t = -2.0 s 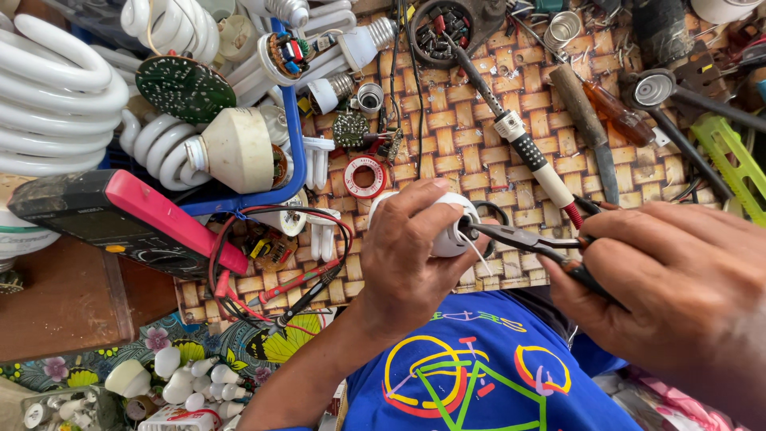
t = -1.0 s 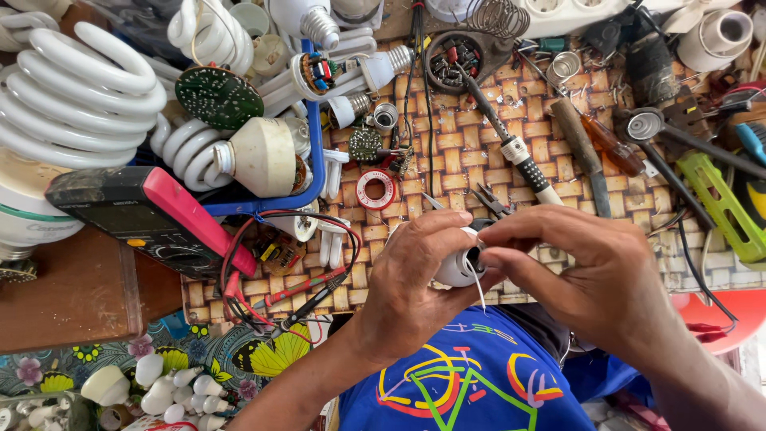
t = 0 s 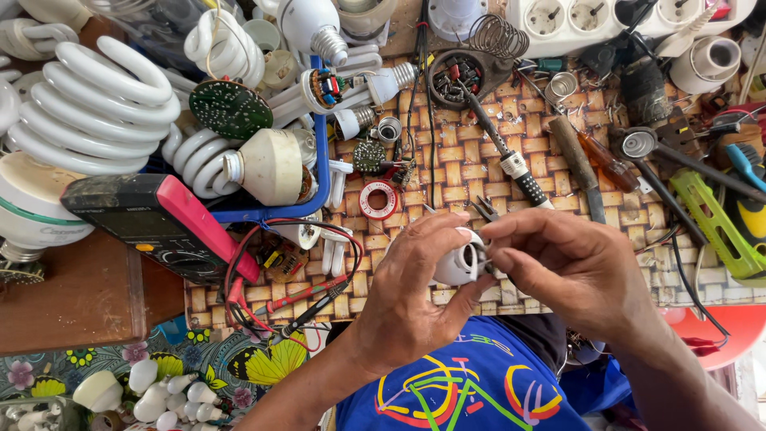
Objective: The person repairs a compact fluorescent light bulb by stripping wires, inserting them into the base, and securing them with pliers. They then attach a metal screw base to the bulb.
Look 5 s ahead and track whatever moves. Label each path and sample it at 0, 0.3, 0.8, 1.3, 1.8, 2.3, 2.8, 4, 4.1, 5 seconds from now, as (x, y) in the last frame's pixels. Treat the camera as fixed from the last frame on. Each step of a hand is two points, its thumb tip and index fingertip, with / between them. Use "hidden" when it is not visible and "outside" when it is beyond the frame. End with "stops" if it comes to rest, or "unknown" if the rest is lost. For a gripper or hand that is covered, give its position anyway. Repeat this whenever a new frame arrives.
white spiral fluorescent bulb with loose wires: (455, 257) (450, 260) (443, 251) (443, 249) (406, 256) (393, 256) (393, 261) (410, 280) (410, 280) (391, 351)
black-handled scissors: (461, 229) (461, 229) (461, 229) (461, 229) (476, 240) (477, 237) (463, 277) (463, 264) (465, 264) (481, 284)
left hand: (490, 279)/(468, 240) (489, 279)/(454, 229) (484, 272)/(475, 247) (478, 264)/(455, 237) (434, 255)/(412, 235) (415, 253)/(402, 235) (396, 254)/(399, 237) (424, 274)/(425, 259) (423, 273)/(428, 262) (447, 294)/(444, 293)
right hand: (498, 259)/(486, 238) (496, 262)/(508, 253) (495, 240)/(498, 231) (493, 238)/(492, 228) (486, 245)/(500, 242) (491, 263)/(496, 249) (469, 306)/(484, 299) (478, 299)/(495, 261) (476, 299)/(496, 263) (497, 302)/(507, 261)

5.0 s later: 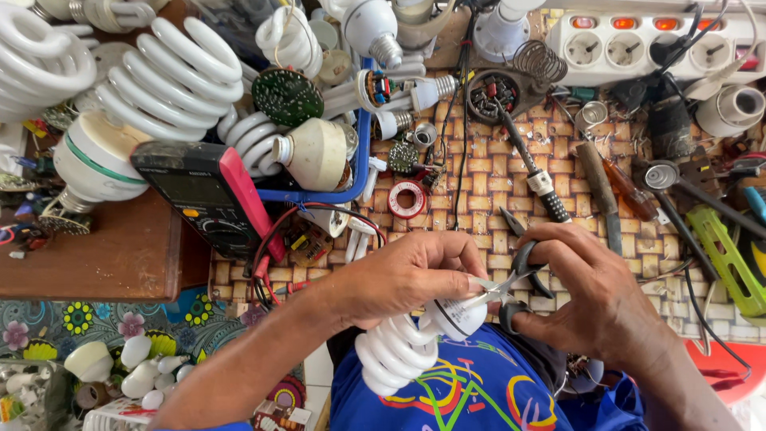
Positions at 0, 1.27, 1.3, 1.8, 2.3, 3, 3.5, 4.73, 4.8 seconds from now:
white spiral fluorescent bulb with loose wires: (421, 335) (434, 308) (434, 307) (450, 267) (409, 245) (403, 240) (435, 263) (463, 275) (462, 276)
black-handled scissors: (509, 285) (498, 274) (498, 273) (493, 276) (485, 282) (486, 283) (484, 237) (479, 242) (479, 242)
left hand: (481, 287)/(477, 286) (475, 265)/(472, 255) (474, 264)/(471, 254) (479, 253)/(473, 253) (476, 260)/(470, 259) (470, 243)/(454, 253) (468, 258)/(470, 256) (496, 268)/(499, 268) (497, 268)/(501, 267)
right hand: (519, 306)/(535, 267) (497, 302)/(525, 284) (498, 302)/(524, 282) (478, 299)/(514, 294) (471, 309)/(507, 306) (468, 320)/(486, 291) (495, 271)/(494, 267) (536, 253)/(528, 255) (536, 254)/(529, 256)

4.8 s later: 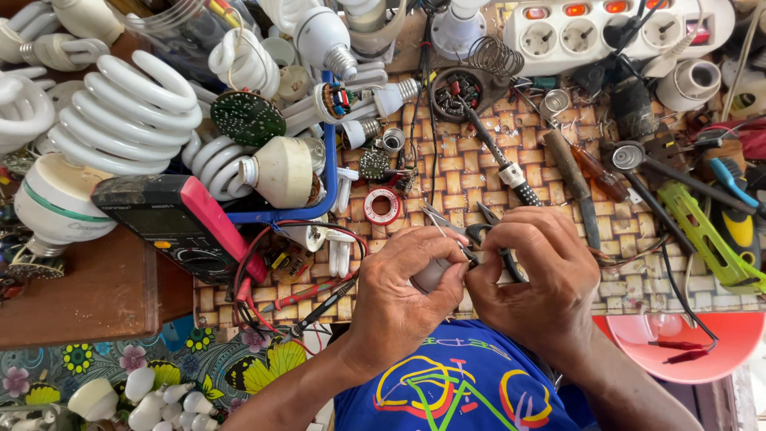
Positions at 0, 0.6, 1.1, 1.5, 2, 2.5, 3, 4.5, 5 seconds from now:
white spiral fluorescent bulb with loose wires: (429, 275) (409, 297) (417, 298) (412, 294) (400, 278) (389, 259) (392, 258) (399, 260) (401, 263)
black-handled needle-nose pliers: (498, 232) (498, 232) (498, 232) (468, 239) (494, 233) (409, 272) (422, 275) (425, 265) (430, 259)
left hand: (462, 265)/(464, 263) (428, 272)/(427, 269) (431, 292)/(415, 255) (424, 291)/(408, 258) (416, 305)/(396, 280) (427, 291)/(408, 285) (432, 285)/(411, 282) (439, 299)/(413, 275) (442, 301)/(416, 280)
right hand: (499, 246)/(491, 249) (601, 197)/(572, 195) (486, 260)/(494, 234) (502, 261)/(508, 238) (527, 264)/(538, 243) (468, 312)/(478, 302) (475, 314)/(493, 318) (463, 316)/(468, 342) (462, 314)/(476, 342)

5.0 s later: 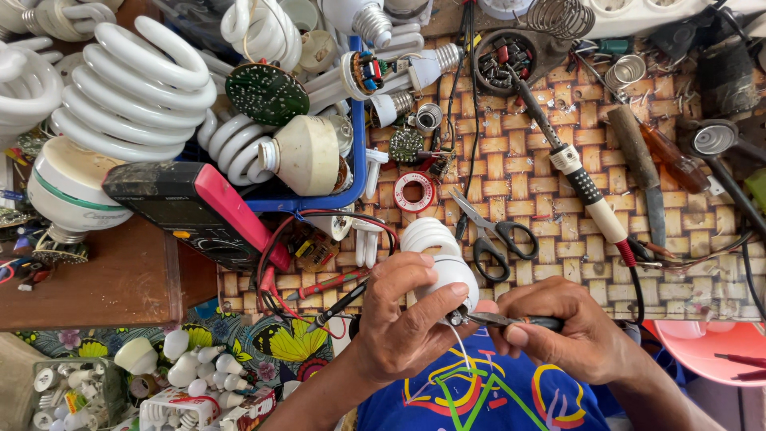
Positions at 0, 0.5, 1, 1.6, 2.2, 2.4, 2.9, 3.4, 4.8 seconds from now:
white spiral fluorescent bulb with loose wires: (439, 266) (438, 266) (440, 259) (464, 273) (464, 276) (463, 277) (464, 279) (467, 278) (467, 270)
black-handled needle-nose pliers: (515, 322) (509, 321) (520, 308) (539, 296) (540, 286) (541, 288) (542, 284) (547, 283) (580, 308)
left hand: (483, 308)/(458, 290) (486, 313)/(471, 288) (478, 314)/(499, 272) (502, 302)/(506, 266) (509, 300)/(505, 254) (508, 299)/(503, 255) (507, 302)/(503, 257) (510, 298)/(504, 255) (524, 281)/(504, 258)
right hand: (512, 332)/(522, 357) (515, 324)/(518, 360) (533, 309)/(566, 344) (552, 294)/(586, 334) (558, 286)/(592, 328) (562, 288)/(592, 331) (562, 282)/(578, 330) (567, 284)/(585, 334) (571, 313)/(609, 337)

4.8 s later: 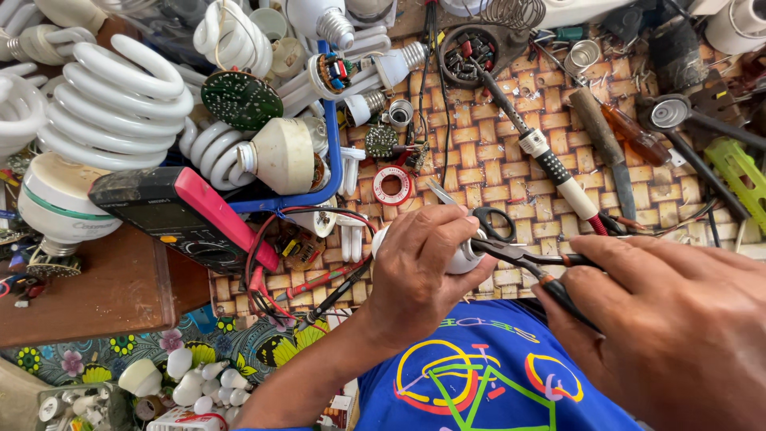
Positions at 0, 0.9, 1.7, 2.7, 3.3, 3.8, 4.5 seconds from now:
white spiral fluorescent bulb with loose wires: (440, 247) (443, 242) (458, 247) (661, 200) (652, 178) (651, 181) (659, 179)
black-handled needle-nose pliers: (536, 263) (517, 244) (592, 219) (588, 151) stops
long-handled crimping tool with round metal head: (698, 141) (698, 141) (698, 141) (706, 137) (701, 157) stops
lime green utility knife: (739, 180) (739, 180) (739, 180) (739, 180) (739, 180) (739, 180) outside
left hand: (495, 253)/(473, 231) (480, 242)/(457, 215) (500, 247)/(469, 224) (705, 216)/(689, 177) (692, 197)/(678, 152) (688, 199)/(676, 155) (696, 196)/(686, 152)
right hand: (537, 276)/(573, 296) (503, 275)/(562, 295) (575, 239)/(598, 246) outside (739, 192)/(758, 184) (737, 187)/(719, 189) outside

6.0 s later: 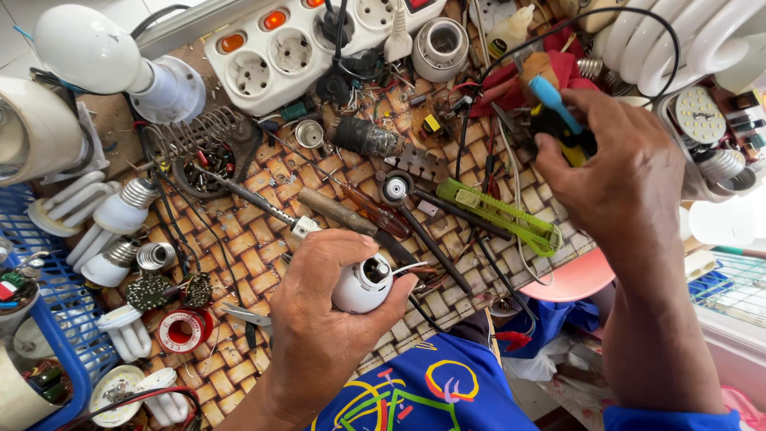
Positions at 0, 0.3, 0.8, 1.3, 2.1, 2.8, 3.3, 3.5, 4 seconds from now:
white spiral fluorescent bulb with loose wires: (361, 284) (356, 285) (335, 334) (399, 293) (413, 249) (307, 363) (263, 365) (254, 359) (227, 371)
blue brush and yellow-black tool bunch: (563, 120) (555, 121) (581, 184) (583, 176) (543, 149) (524, 207) stops
metal tweezers: (505, 122) (505, 122) (505, 122) (505, 122) (505, 122) (397, 336) (341, 359) (331, 351) (316, 353)
left hand: (413, 278)/(368, 256) (407, 279)/(362, 257) (396, 327)/(337, 308) (452, 295)/(407, 269) (466, 255)/(423, 227) (370, 351)/(310, 339) (328, 335)/(280, 341) (318, 322)/(268, 335) (295, 334)/(249, 345)
right hand: (548, 135)/(563, 100) (538, 139)/(550, 95) (506, 161)/(525, 143) (502, 140)/(525, 133) (511, 139)/(528, 141) (417, 366)/(409, 346) (338, 395)/(339, 376) (330, 381)/(325, 366) (304, 388)/(298, 367)

